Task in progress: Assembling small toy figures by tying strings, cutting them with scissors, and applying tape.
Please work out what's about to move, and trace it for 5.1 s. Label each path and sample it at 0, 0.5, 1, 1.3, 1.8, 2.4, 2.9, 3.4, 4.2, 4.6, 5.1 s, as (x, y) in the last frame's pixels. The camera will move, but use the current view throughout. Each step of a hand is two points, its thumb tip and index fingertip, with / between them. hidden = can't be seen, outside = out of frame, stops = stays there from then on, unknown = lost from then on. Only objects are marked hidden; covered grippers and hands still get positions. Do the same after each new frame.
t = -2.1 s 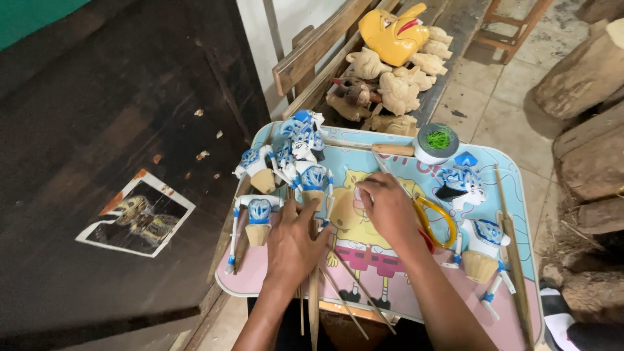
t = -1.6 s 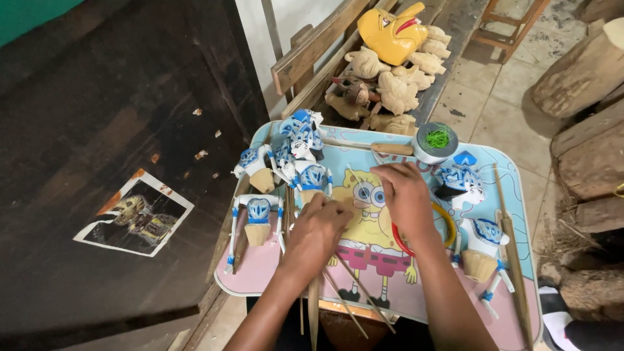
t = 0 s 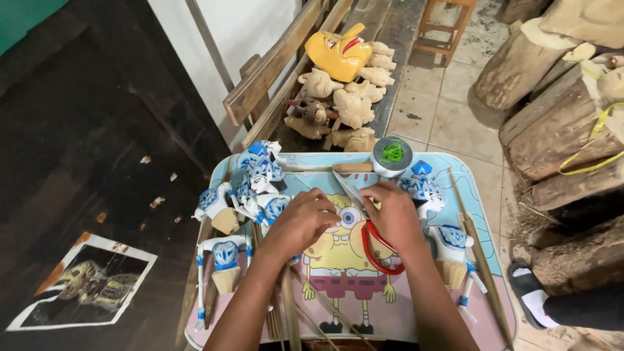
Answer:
left hand: (330, 224)/(335, 229) (335, 232)/(337, 236) (327, 210)/(333, 213) (327, 209)/(335, 209) (324, 211)/(331, 212) (321, 210)/(326, 220) (319, 209)/(321, 210) (329, 200)/(316, 163) (332, 202)/(333, 202) (350, 230)/(349, 229) (355, 233)/(349, 219)
right hand: (364, 201)/(359, 196) (347, 217)/(347, 215) (336, 234)/(336, 226) (340, 229)/(342, 230) (334, 231)/(340, 226) (346, 202)/(344, 200) (426, 173)/(421, 166) (359, 185)/(358, 179) (370, 191)/(369, 188) (387, 188)/(384, 175) (386, 187)/(384, 167)

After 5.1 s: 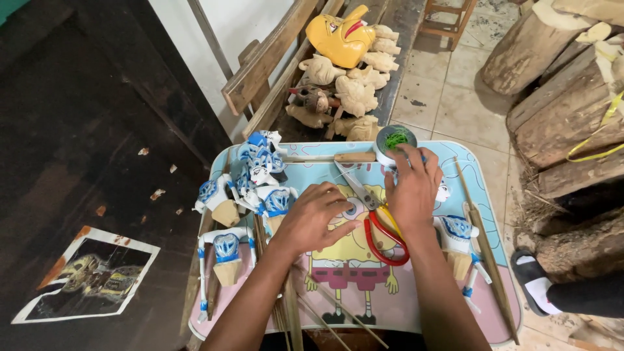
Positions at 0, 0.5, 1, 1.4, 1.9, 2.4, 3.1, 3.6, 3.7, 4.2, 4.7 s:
spool of white string with green center: (396, 145) (397, 154) (349, 172) (339, 170) (334, 166) (336, 166) (326, 162) (321, 159) (319, 159) (315, 157) (319, 162)
left hand: (358, 224)/(352, 210) (354, 221)/(360, 196) (344, 202)/(350, 162) (334, 191)/(333, 163) (330, 186)/(325, 160) (333, 186)/(323, 161) (326, 181)/(314, 157) (320, 180)/(306, 155) (318, 179)/(304, 155) (318, 178)/(307, 154) (326, 182)/(325, 159)
right hand: (390, 177)/(388, 156) (394, 172)/(393, 155) (350, 188)/(347, 171) (369, 188)/(383, 136) (357, 182)/(357, 173) (351, 180)/(350, 175) (363, 174)/(361, 173) (408, 158)/(394, 171) (431, 155)/(413, 184) (447, 172)/(453, 158) (337, 191)/(355, 153)

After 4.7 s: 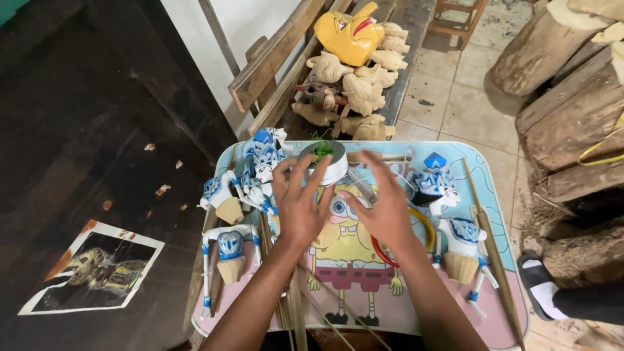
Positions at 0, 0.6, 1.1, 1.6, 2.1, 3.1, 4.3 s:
spool of white string with green center: (324, 162) (321, 180) (328, 182) (323, 182) (322, 184) (311, 178) (350, 189)
left hand: (331, 181)/(330, 159) (332, 186)/(328, 159) (338, 189)/(331, 163) (342, 192)/(341, 177) (342, 190)/(341, 180) (329, 182)/(332, 176) (361, 217)/(353, 169)
right hand: (341, 191)/(361, 154) (363, 181)/(364, 178) (407, 158)/(410, 157) (412, 155)/(416, 155) (424, 153)/(425, 155) (400, 153)/(396, 152) (359, 201)/(347, 169)

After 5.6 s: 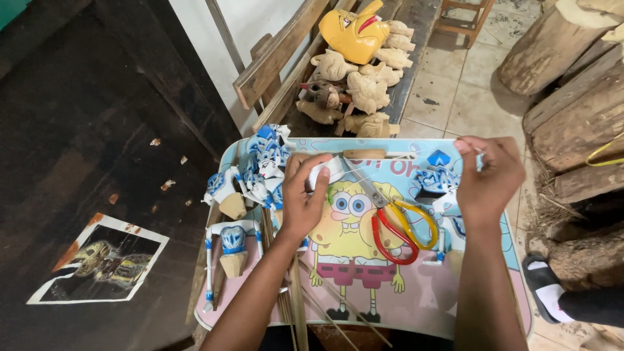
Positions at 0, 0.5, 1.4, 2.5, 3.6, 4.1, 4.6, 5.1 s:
spool of white string with green center: (327, 172) (325, 171) (324, 173) (316, 169) (300, 164) (297, 163) (302, 165) (302, 166)
scissors with red and yellow handles: (385, 210) (385, 210) (385, 210) (383, 208) (381, 221) (383, 222) (368, 218) (362, 214)
left hand: (325, 170)/(331, 156) (315, 171)/(323, 158) (340, 179)/(329, 166) (336, 173)/(324, 162) (318, 164)/(302, 157) (315, 162)/(299, 157) (321, 165)/(305, 159) (321, 165)/(306, 158)
right hand: (462, 140)/(462, 138) (460, 144)/(457, 145) (447, 148)/(439, 146) (387, 221)/(392, 200) (361, 254)/(375, 219) (377, 228)/(372, 232) (367, 210)/(363, 238) (362, 204)/(353, 228)

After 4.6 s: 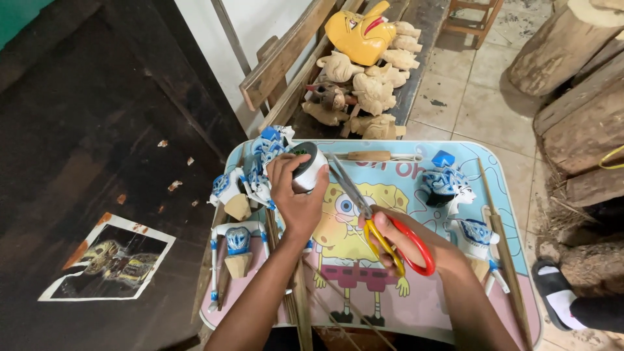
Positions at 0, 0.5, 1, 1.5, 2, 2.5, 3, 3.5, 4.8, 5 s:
spool of white string with green center: (307, 166) (308, 167) (308, 166) (317, 169) (342, 182) (345, 182) (341, 183) (339, 183) stops
scissors with red and yellow handles: (373, 219) (368, 216) (369, 215) (381, 195) (400, 179) (405, 177) (454, 164) (499, 161) (376, 196) (375, 202)
left hand: (326, 166)/(311, 159) (326, 166)/(312, 158) (325, 166)/(311, 159) (333, 170)/(318, 161) (361, 192)/(351, 176) (369, 211)/(352, 171) (353, 193)/(347, 168) (350, 194)/(345, 168) (343, 191)/(352, 169) (344, 191)/(352, 170)
right hand: (373, 211)/(368, 239) (367, 205)/(359, 230) (370, 201)/(363, 232) (360, 214)/(367, 199) (367, 192)/(385, 172) (376, 188)/(388, 172) (417, 167)/(432, 154) (460, 159)/(483, 153) (369, 211)/(383, 190) (371, 222)/(381, 202)

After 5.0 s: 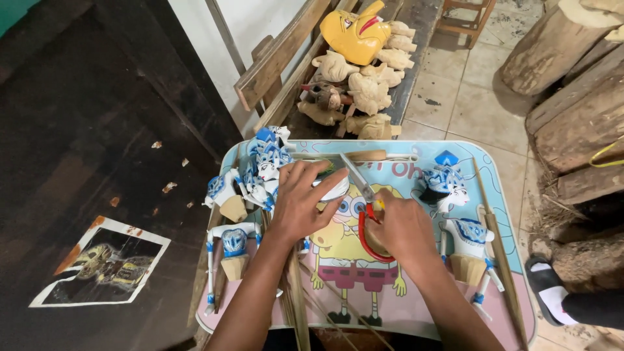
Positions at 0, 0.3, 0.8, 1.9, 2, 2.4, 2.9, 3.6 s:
spool of white string with green center: (331, 183) (335, 183) (336, 187) (331, 189) (328, 191) (320, 189) (320, 189) (315, 183)
left hand: (340, 193)/(348, 171) (342, 197)/(353, 175) (345, 201)/(357, 179) (347, 204)/(352, 183) (349, 209)/(351, 187) (337, 196)/(342, 191) (345, 201)/(345, 201) (342, 190)/(337, 193)
right hand: (367, 223)/(377, 203) (370, 220)/(371, 207) (369, 216)/(373, 203) (375, 192)/(375, 189) (385, 191)/(386, 188) (407, 173)/(410, 173) (425, 164)/(428, 162) (398, 187)/(399, 186)

